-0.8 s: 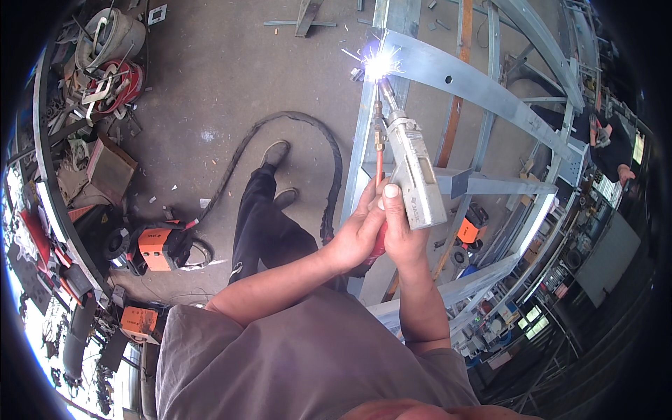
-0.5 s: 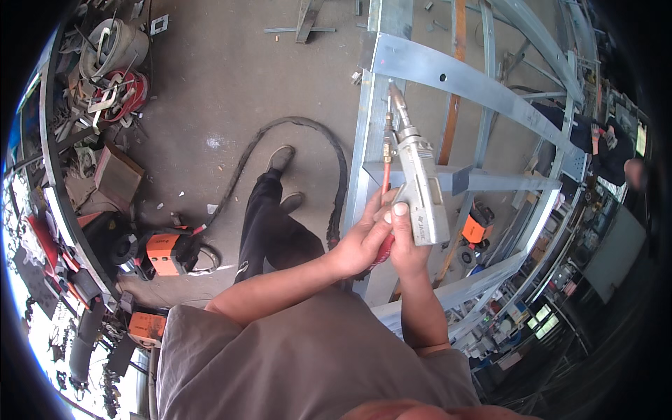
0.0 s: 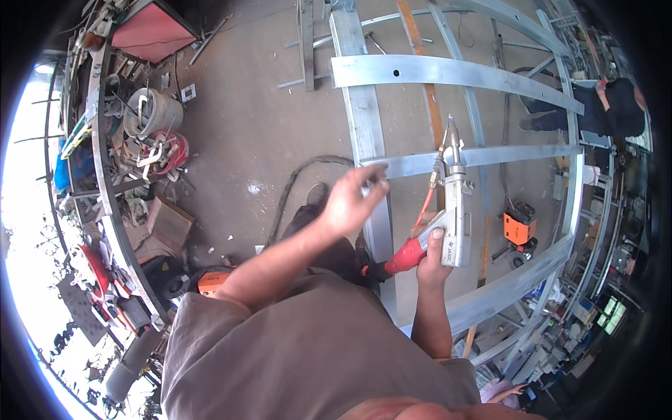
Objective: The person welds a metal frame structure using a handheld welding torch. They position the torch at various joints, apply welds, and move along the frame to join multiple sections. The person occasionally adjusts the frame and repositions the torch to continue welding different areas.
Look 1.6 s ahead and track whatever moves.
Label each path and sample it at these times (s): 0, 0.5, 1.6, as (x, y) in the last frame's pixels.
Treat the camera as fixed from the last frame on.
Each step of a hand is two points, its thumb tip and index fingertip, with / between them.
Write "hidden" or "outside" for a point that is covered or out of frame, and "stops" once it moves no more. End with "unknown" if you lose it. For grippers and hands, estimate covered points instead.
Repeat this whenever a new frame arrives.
handheld welding torch: (454, 210) (463, 210) (467, 173)
left hand: (386, 186)/(384, 168) (387, 81)/(404, 57) (392, 82)/(402, 70)
right hand: (435, 229)/(430, 214) (443, 223)/(442, 212) (447, 179)/(442, 174)

